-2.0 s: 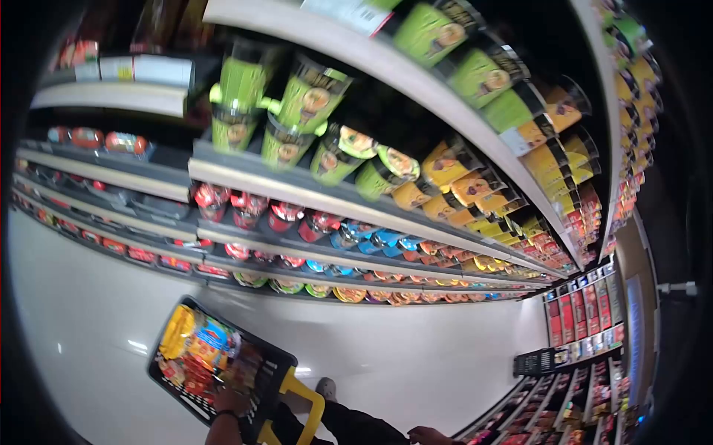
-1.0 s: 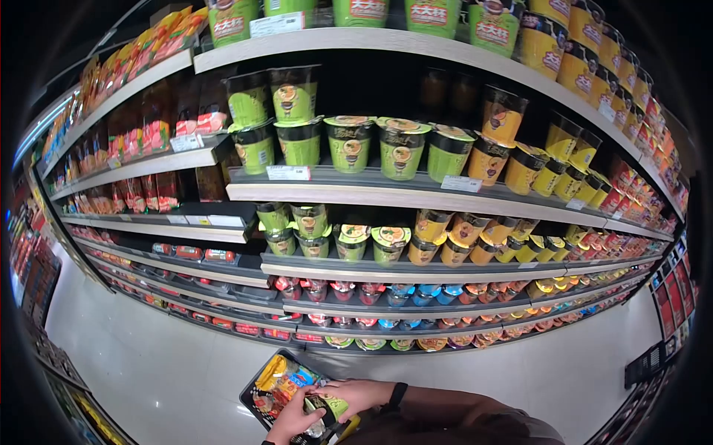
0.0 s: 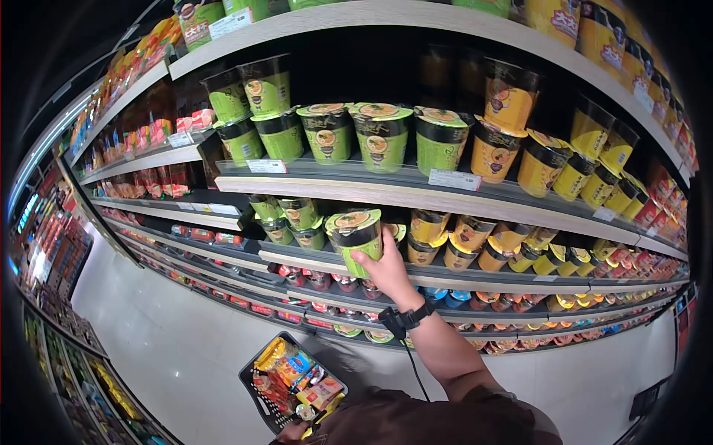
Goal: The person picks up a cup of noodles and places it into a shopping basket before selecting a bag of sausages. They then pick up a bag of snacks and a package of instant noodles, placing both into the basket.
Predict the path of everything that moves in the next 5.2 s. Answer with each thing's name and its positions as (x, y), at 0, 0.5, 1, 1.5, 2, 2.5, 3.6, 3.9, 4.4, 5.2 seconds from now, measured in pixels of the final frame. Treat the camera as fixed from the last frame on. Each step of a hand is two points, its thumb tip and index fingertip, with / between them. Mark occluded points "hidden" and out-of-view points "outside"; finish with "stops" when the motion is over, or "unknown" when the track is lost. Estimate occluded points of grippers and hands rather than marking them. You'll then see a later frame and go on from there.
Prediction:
green noodle cup: (356, 240) (340, 214) stops
left hand: (305, 423)/(305, 422) (295, 412)/(296, 412) (291, 412)/(289, 409) (294, 411)/(290, 406) (287, 415)/(286, 411) (298, 412)/(301, 412) (289, 414)/(289, 413) (270, 398)/(271, 399) (245, 395)/(247, 400) (260, 395)/(262, 397)
right hand: (353, 254)/(379, 224) (330, 225)/(357, 208) (325, 214)/(346, 220) (332, 221)/(350, 214) (344, 270)/(337, 282) outside (385, 433)/(371, 426) (370, 343)/(368, 349) (360, 357)/(361, 357) (412, 429)/(413, 435)

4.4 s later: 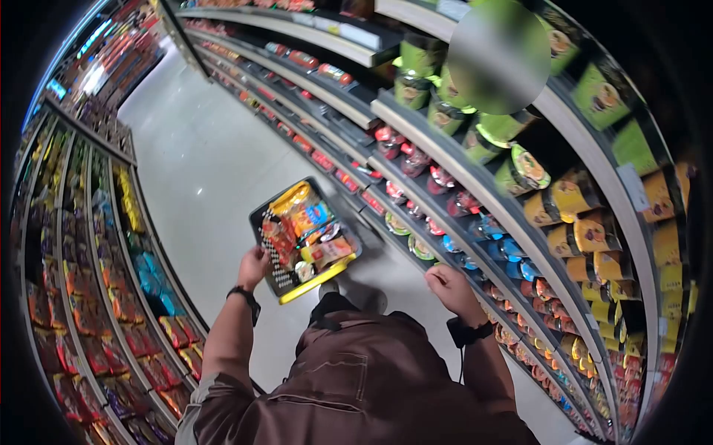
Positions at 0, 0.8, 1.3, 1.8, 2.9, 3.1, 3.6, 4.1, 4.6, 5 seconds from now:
red sausage bag: (281, 240) (281, 236) (286, 242) (285, 242) (275, 226) (267, 215) (329, 191) (431, 261) (425, 304) (423, 309)
left hand: (268, 250)/(267, 256) (279, 250)/(279, 253) (283, 252)/(284, 254) (283, 250)/(282, 253) (272, 225)/(272, 228) (262, 212)/(261, 218) (308, 188)/(297, 186) (431, 257)/(417, 241) (454, 303)/(438, 281) (445, 300)/(431, 278)
right hand: (429, 278)/(429, 278) (409, 371)/(405, 376) (386, 381)/(385, 387) (380, 378)/(378, 384) (384, 369)/(382, 372) (398, 352)/(396, 354) (411, 280)/(417, 270) (425, 291)/(443, 252) (435, 329)/(448, 313) (442, 340)/(459, 328)

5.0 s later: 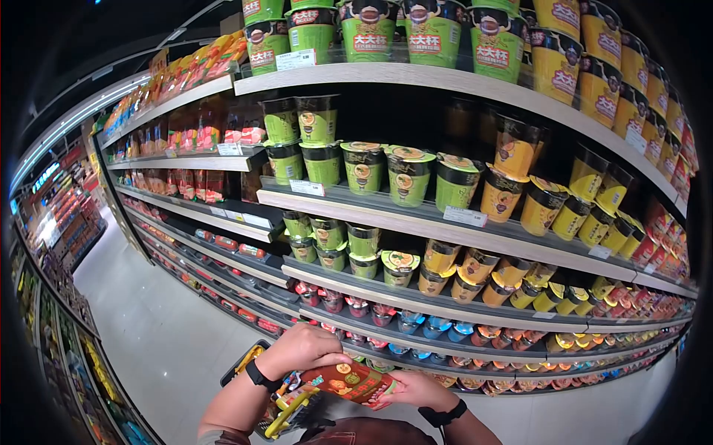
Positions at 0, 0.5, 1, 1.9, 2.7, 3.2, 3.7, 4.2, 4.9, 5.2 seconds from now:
red sausage bag: (351, 382) (361, 376) (365, 385) (384, 395) (348, 400) (254, 352) (272, 373) (290, 389) (304, 387) (304, 387)
left hand: (345, 362)/(330, 353) (338, 367)/(324, 363) (370, 382)/(352, 374) (358, 403)/(345, 397) (312, 395)/(304, 394) (232, 346)/(232, 353) (255, 367)/(256, 379) (276, 384)/(281, 385) (261, 404)/(263, 404) (267, 411)/(268, 409)
right hand: (381, 398)/(395, 388) (386, 398)/(387, 380) (386, 384)/(387, 372) (389, 391)/(386, 390) (365, 398)/(361, 393) (345, 401)/(343, 403) (325, 424)/(324, 426) (322, 437)/(324, 439) (323, 442)/(326, 443) outside

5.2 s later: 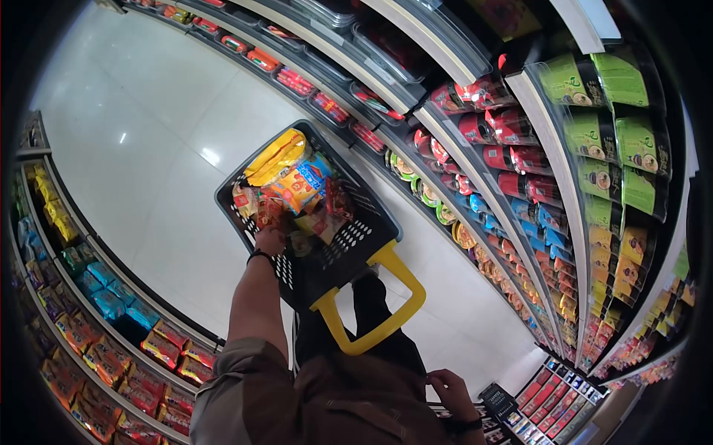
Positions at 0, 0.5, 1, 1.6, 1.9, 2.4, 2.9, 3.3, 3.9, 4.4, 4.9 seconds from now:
black shopping basket with yellow handle: (306, 214) (306, 214) (306, 214) (306, 214) (306, 214) (318, 214) (310, 215) (311, 216) (315, 224) (340, 263) (287, 280)
red sausage bag: (271, 215) (282, 221) (328, 308) (495, 400) (498, 407) (499, 373) (499, 372) (502, 366) (497, 364) (491, 370) (485, 359)
left hand: (284, 241)/(283, 235) (287, 241)/(286, 231) (341, 311)/(327, 304) (501, 421)/(502, 417) (507, 423)/(508, 419) (377, 297)/(363, 281) (358, 305)/(334, 287) (354, 304)/(336, 293) (364, 320)/(344, 310) (408, 358)/(381, 349) (366, 349)/(350, 349)
right hand: (432, 379)/(431, 377) (434, 376)/(432, 370) (467, 356)/(466, 344) (496, 393)/(514, 366) (491, 407)/(492, 390) (498, 386)/(498, 372) (500, 383)/(497, 370) (503, 378)/(502, 365) (496, 376)/(497, 363) (493, 378)/(492, 367) (487, 367)/(488, 356)

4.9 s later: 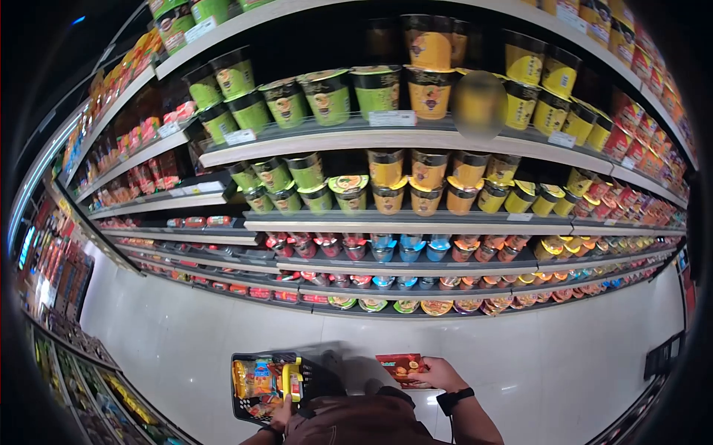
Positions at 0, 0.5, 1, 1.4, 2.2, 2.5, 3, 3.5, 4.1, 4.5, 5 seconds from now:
black shopping basket with yellow handle: (267, 387) (245, 399) (206, 395) (181, 386) (165, 366) (163, 360) (160, 357) (143, 343) (138, 325) (136, 321) (132, 319)
red sausage bag: (403, 370) (363, 361) (305, 367) (231, 378) (197, 332) (190, 312) (178, 309) (148, 314) (161, 314) (141, 256) (110, 192)
left hand: (292, 397)/(296, 408) (261, 392)/(261, 399) (217, 403)/(217, 407) (188, 403)/(188, 406) (164, 371)/(161, 376) (158, 366)/(160, 374) (158, 366)/(159, 374) (140, 344)/(143, 352) (133, 300)/(136, 309) (131, 300)/(133, 309) (127, 300)/(129, 309)
right hand: (412, 376)/(415, 367) (368, 364)/(374, 360) (310, 373)/(314, 362) (234, 383)/(239, 374) (198, 334)/(207, 328) (189, 315)/(199, 311) (178, 310)/(186, 307) (147, 316)/(155, 315) (156, 315)/(165, 314) (141, 259)/(146, 255) (113, 198)/(115, 192)

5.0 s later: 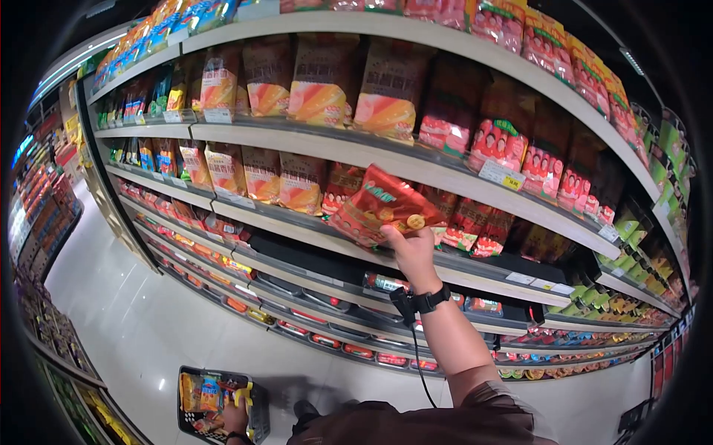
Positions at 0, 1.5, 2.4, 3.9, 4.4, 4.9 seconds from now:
black shopping basket with yellow handle: (218, 406) (209, 386) (208, 380) (220, 379) (232, 389) (243, 410)
red sausage bag: (382, 209) (422, 215) (428, 211) stops
left hand: (241, 396)/(236, 406) (255, 405)/(250, 412) (253, 406)/(243, 396) (241, 388)/(243, 393) (243, 389)/(247, 397) (249, 399)/(249, 406)
right hand: (383, 228)/(388, 214) (398, 188)/(407, 180) (403, 207)/(418, 202) (380, 317)/(382, 315) (424, 357)/(424, 357) (462, 384)/(461, 382)

